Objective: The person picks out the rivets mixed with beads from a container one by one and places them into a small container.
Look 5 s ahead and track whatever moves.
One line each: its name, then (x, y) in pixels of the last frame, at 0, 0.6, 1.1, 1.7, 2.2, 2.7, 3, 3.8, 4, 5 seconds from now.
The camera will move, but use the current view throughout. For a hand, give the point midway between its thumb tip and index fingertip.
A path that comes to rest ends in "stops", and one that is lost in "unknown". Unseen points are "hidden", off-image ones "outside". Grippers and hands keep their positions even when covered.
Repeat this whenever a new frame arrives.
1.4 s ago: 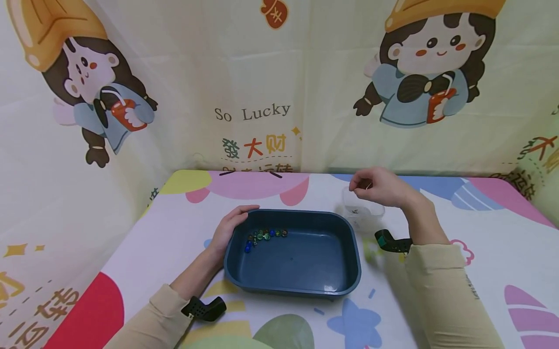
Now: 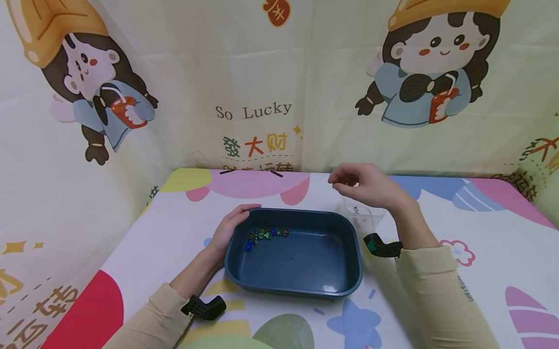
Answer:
right hand: (333, 187) (307, 197) (292, 205) (282, 217) (278, 223) (271, 233) (268, 237) (258, 248) (257, 250) (259, 254)

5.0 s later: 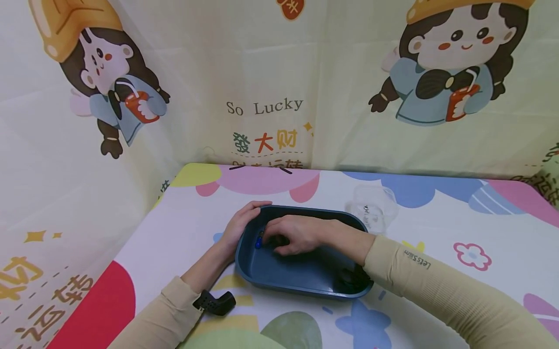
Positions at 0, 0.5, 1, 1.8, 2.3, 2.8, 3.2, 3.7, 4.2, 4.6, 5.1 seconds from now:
small metal rivet: hidden hidden hidden hidden (277, 242) (280, 229) (285, 224) (292, 213) (302, 199) (321, 187) (339, 183)
right hand: (268, 251) (272, 252) (274, 250) (279, 254) (277, 247) (281, 231) (285, 225) (292, 214) (302, 200) (322, 187) (342, 182)

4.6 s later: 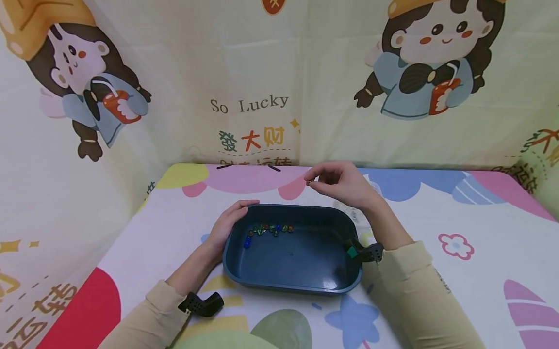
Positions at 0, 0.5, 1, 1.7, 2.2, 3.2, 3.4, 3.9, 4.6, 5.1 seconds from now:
small metal rivet: (307, 184) (326, 180) (341, 179) (355, 184) hidden hidden hidden hidden hidden hidden
right hand: (309, 184) (328, 179) (342, 178) (356, 184) (358, 185) (345, 178) (342, 178) (329, 178) (294, 194) (281, 205)

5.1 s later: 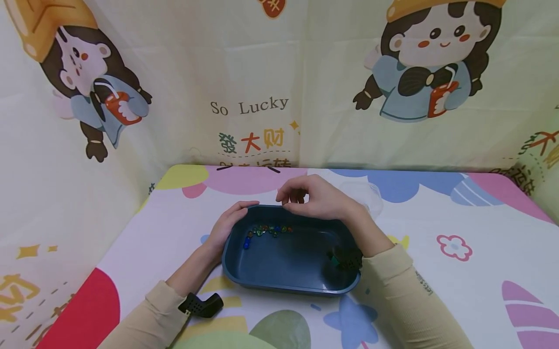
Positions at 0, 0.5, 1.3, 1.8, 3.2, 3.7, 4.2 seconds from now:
right hand: (280, 206) (271, 217) (251, 238) (251, 240) (255, 232) (256, 233) (260, 232)

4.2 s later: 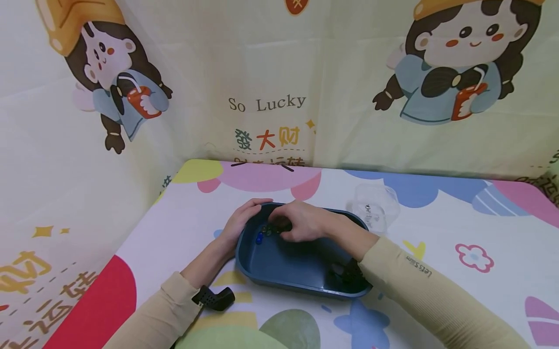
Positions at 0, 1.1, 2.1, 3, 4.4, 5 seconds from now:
small metal rivet: hidden hidden hidden hidden (276, 248) (275, 229)
right hand: (273, 230) (276, 239) (281, 243) (278, 251) (276, 251) (277, 230)

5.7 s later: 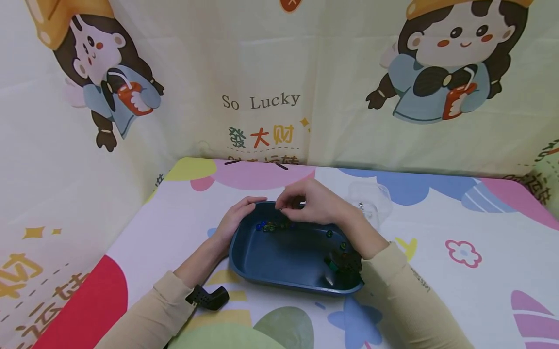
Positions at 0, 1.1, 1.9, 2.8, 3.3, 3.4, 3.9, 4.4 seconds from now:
small metal rivet: (279, 210) (300, 194) (334, 181) (353, 181) (359, 184) (361, 186) (364, 189) hidden
right hand: (278, 213) (299, 196) (335, 183) (355, 182) (360, 186) (362, 187) (366, 191) (366, 183)

